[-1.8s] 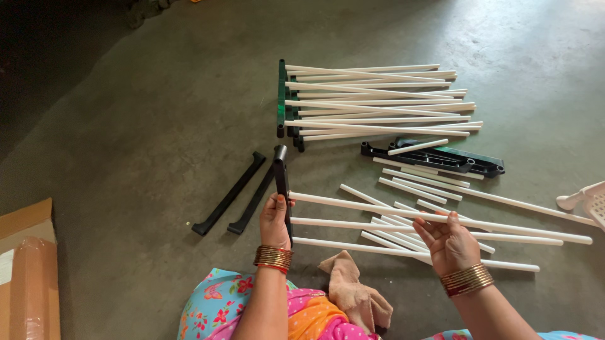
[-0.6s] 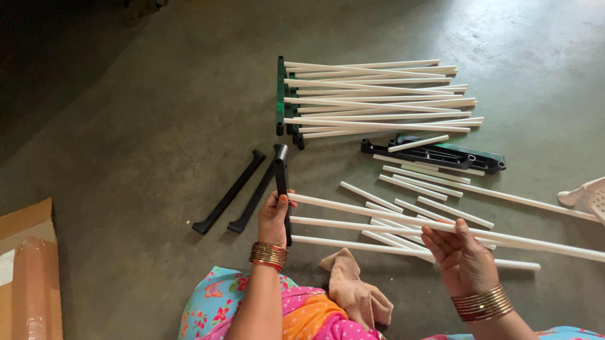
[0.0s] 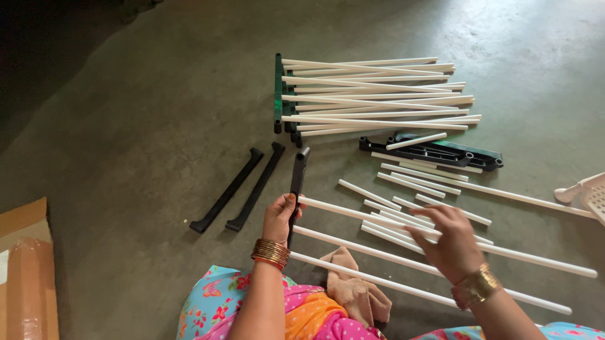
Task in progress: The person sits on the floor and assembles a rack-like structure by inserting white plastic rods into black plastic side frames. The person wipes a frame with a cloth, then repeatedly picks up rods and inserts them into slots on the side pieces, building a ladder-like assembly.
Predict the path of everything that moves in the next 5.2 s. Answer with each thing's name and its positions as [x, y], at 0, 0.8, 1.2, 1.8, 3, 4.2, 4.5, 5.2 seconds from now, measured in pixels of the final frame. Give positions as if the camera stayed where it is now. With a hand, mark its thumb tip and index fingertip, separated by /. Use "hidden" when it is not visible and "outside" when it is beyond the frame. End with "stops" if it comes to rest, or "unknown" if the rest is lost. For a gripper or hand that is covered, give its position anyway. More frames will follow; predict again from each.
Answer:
black side frame fitted with white rods: [296, 196] [298, 195] [302, 202] [295, 213] [290, 237] [304, 239] stops
long white rod: [493, 192] [493, 192] [493, 192] [481, 186] [520, 290] [593, 337] [584, 324] [570, 331]
long white rod: [444, 236] [448, 254] [437, 241] [418, 236] [470, 267] [490, 251] [491, 263] [482, 299]
long white rod: [406, 290] [406, 292] [412, 298] [394, 300] [445, 307] [470, 290] [473, 293] [465, 320]
left hand: [292, 194]/[303, 199] [301, 198]/[304, 191] [303, 199]/[308, 194] [297, 205]/[298, 196] [279, 206]/[291, 207] [282, 208]/[294, 201] [290, 209]/[300, 201] [295, 213]/[304, 202]
right hand: [408, 229]/[414, 212] [388, 239]/[384, 227] [395, 223]/[393, 221] [455, 191]/[448, 178] [426, 256]/[418, 238] [419, 263]/[413, 245] [423, 263]/[420, 242] [417, 262]/[410, 250]

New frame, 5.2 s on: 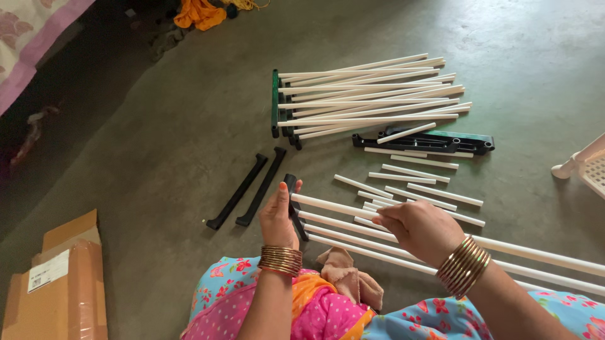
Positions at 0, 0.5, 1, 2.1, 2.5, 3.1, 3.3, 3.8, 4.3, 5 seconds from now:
black side frame fitted with white rods: [295, 210] [303, 201] [309, 204] [312, 213] [293, 186] [267, 106] [272, 102] [280, 97] [283, 103] [283, 103]
long white rod: [449, 235] [466, 217] [441, 185] [435, 180] [403, 139] [337, 50] [334, 54] [340, 63] stops
long white rod: [444, 252] [454, 237] [433, 222] [452, 209] [412, 171] [346, 70] [343, 72] [346, 74] stops
long white rod: [430, 271] [438, 273] [423, 284] [432, 284] [428, 235] [371, 107] [367, 104] [365, 108] [368, 112] [368, 112]
black plastic side frame: [409, 145] [409, 145] [409, 145] [409, 145] [409, 145] [409, 145] [409, 145] [409, 145] [409, 145] [393, 162]
black plastic side frame with green sheen: [441, 135] [441, 135] [441, 135] [441, 135] [441, 135] [441, 135] [441, 135] [441, 135] [441, 135] [441, 149]
left hand: [281, 187]/[292, 181] [306, 202]/[310, 193] [309, 207]/[314, 207] [309, 212]/[317, 218] [290, 186]/[299, 190] [264, 102]/[270, 112] [269, 97]/[275, 107] [285, 94]/[281, 101] [381, 107]/[387, 102] [406, 165]/[407, 137]
right hand: [379, 219]/[378, 213] [389, 202]/[392, 197] [398, 215]/[400, 197] [389, 208]/[390, 203] [405, 170]/[404, 153] [403, 164]/[410, 144] [399, 174]/[403, 155] [391, 183]/[394, 168] [382, 197]/[383, 187] [381, 203]/[381, 194]

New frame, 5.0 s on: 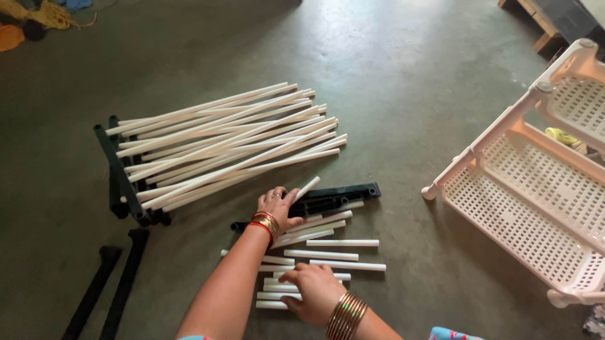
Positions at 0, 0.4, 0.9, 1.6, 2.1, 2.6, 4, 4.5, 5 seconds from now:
black side frame fitted with white rods: [120, 174] [120, 174] [120, 174] [120, 174] [120, 174] [120, 174] [120, 174] [120, 174] [132, 179]
long white rod: [241, 170] [241, 170] [241, 170] [241, 170] [241, 170] [241, 170] [241, 170] [241, 170] [254, 166]
short white rod: [299, 195] [296, 241] [284, 254] [183, 332] outside outside outside outside [283, 338]
black plastic side frame: [288, 215] [280, 264] [282, 274] stops
black plastic side frame with green sheen: [333, 193] [329, 239] stops
left hand: [303, 223]/[297, 189] [297, 271]/[294, 236] [269, 260]/[265, 256] [182, 337]/outside outside/[217, 327] outside outside [191, 268]/[195, 262] [155, 198]/[158, 201]
right hand: [284, 302]/[283, 284] [306, 279]/[301, 262] [324, 260]/[321, 245] outside outside/[277, 328] outside outside [304, 297]/[298, 307] [294, 296]/[288, 303]

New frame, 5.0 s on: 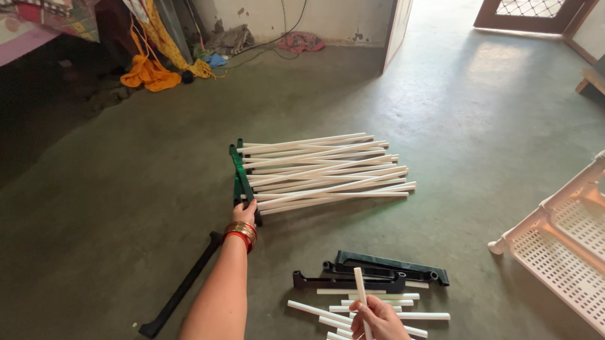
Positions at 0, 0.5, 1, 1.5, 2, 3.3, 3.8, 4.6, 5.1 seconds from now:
black side frame fitted with white rods: [244, 180] [255, 208] [267, 257] [237, 302] [233, 281] [233, 279] [249, 276] [248, 279] [250, 288]
long white rod: [302, 143] [299, 153] [302, 181] [293, 208] [302, 198] [342, 153] [385, 212] [356, 232] [361, 241]
long white rod: [308, 155] [314, 166] [321, 194] [309, 226] [314, 219] [372, 173] [394, 248] [359, 264] [366, 271]
long white rod: [331, 189] [347, 200] [345, 206] [320, 231] [402, 259] outside outside outside outside
short white rod: [364, 307] [365, 309] [386, 316] [392, 325] [382, 338] stops
left hand: [255, 198]/[254, 203] [281, 220]/[280, 227] [302, 271]/[304, 263] [267, 318]/[272, 308] [244, 293]/[255, 296] [237, 292]/[255, 298] [246, 292]/[264, 302] [243, 296]/[257, 308] [249, 301]/[259, 313]
right hand: [358, 301]/[351, 307] [355, 300]/[350, 307] [372, 292]/[363, 295] [379, 293]/[371, 296] [383, 309]/[373, 283] outside/[296, 322] outside/[302, 333] [353, 308]/[354, 285] [355, 306]/[353, 296]

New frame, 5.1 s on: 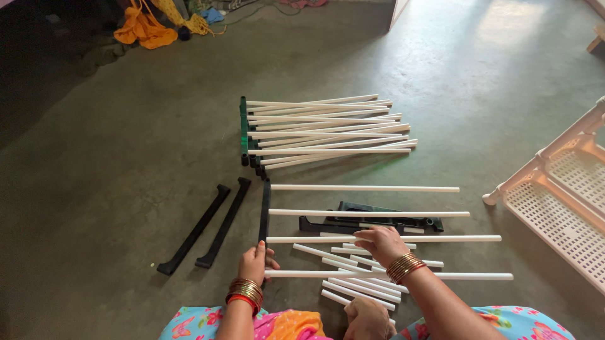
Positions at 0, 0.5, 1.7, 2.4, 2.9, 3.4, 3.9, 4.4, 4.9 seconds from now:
black side frame fitted with white rods: [264, 229] [261, 231] [194, 217] [198, 211] [225, 209] [232, 218] stops
long white rod: [365, 188] [353, 187] [285, 174] [286, 172] [305, 163] [313, 165] stops
long white rod: [369, 213] [360, 207] [289, 191] [289, 190] [313, 180] [317, 185] stops
long white rod: [388, 275] [387, 251] [301, 232] [300, 228] [332, 223] [333, 230] [333, 230] [333, 230] [321, 232]
black plastic side frame: [227, 223] [227, 223] [227, 223] [227, 223] [227, 223] [204, 217] [188, 200] [377, 201] [434, 186]
black plastic side frame: [348, 227] [348, 227] [348, 227] [357, 234] [359, 242] [374, 269] stops
black plastic side frame: [368, 217] [368, 217] [368, 217] [368, 224] [382, 231] [394, 250] stops
left hand: [261, 242]/[271, 253] [266, 242]/[270, 252] [193, 238]/[197, 246] [201, 231]/[203, 237] [235, 231]/[235, 235] [225, 238]/[225, 233] [213, 226]/[211, 223] [378, 243]/[372, 227] [332, 244]/[327, 219]
right hand: [357, 244]/[355, 236] [338, 255]/[330, 244] [322, 265]/[320, 222] [305, 235]/[314, 201] [316, 267]/[318, 232] [339, 288]/[325, 253] [366, 250]/[362, 222] [378, 214]/[368, 213] [433, 189]/[429, 186]

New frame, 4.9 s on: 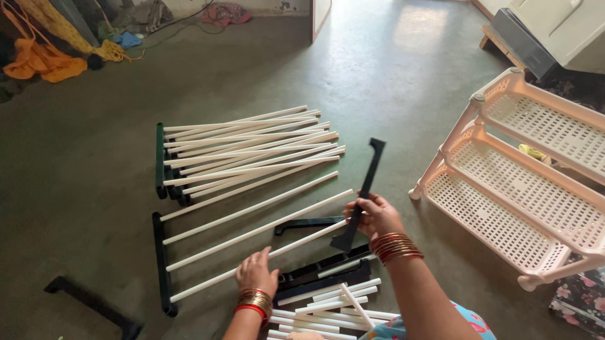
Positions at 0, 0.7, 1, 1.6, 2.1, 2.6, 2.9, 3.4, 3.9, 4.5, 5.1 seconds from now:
black side frame fitted with white rods: [162, 261] [111, 265] [118, 268] [118, 268] [116, 270] [106, 270] [101, 269] [122, 289] [120, 288] [117, 291] [114, 306]
long white rod: [249, 189] [221, 204] [224, 204] [224, 204] [224, 206] [216, 206] [211, 205] [230, 211] [232, 217] [231, 224] [224, 234]
long white rod: [253, 209] [222, 225] [225, 226] [225, 226] [226, 231] [217, 231] [212, 229] [233, 238] [234, 244] [231, 249] [226, 259]
long white rod: [263, 259] [223, 285] [227, 285] [229, 283] [228, 287] [217, 287] [212, 281] [236, 300] [235, 303] [231, 304] [232, 312]
black plastic side frame: [362, 195] [387, 187] [381, 207] [372, 213] [353, 221] [358, 215] [351, 213] [353, 233] [344, 231] [344, 231] [345, 226]
left hand: [276, 269]/[268, 244] [166, 303]/[167, 292] [249, 277]/[245, 259] [319, 261]/[321, 255] [322, 266]/[321, 258] [309, 269]/[310, 260] [302, 257]/[303, 248] [327, 273]/[331, 260] [331, 273]/[335, 261] [337, 275]/[341, 265] [345, 272]/[347, 263]
right hand: [362, 199]/[360, 195] [382, 194]/[381, 185] [383, 201]/[371, 191] [366, 206]/[364, 201] [361, 222]/[359, 217] [328, 242]/[335, 234] [345, 216]/[353, 204] [361, 228]/[354, 235] [354, 231]/[345, 231] [355, 233]/[346, 233] [360, 232]/[351, 231]

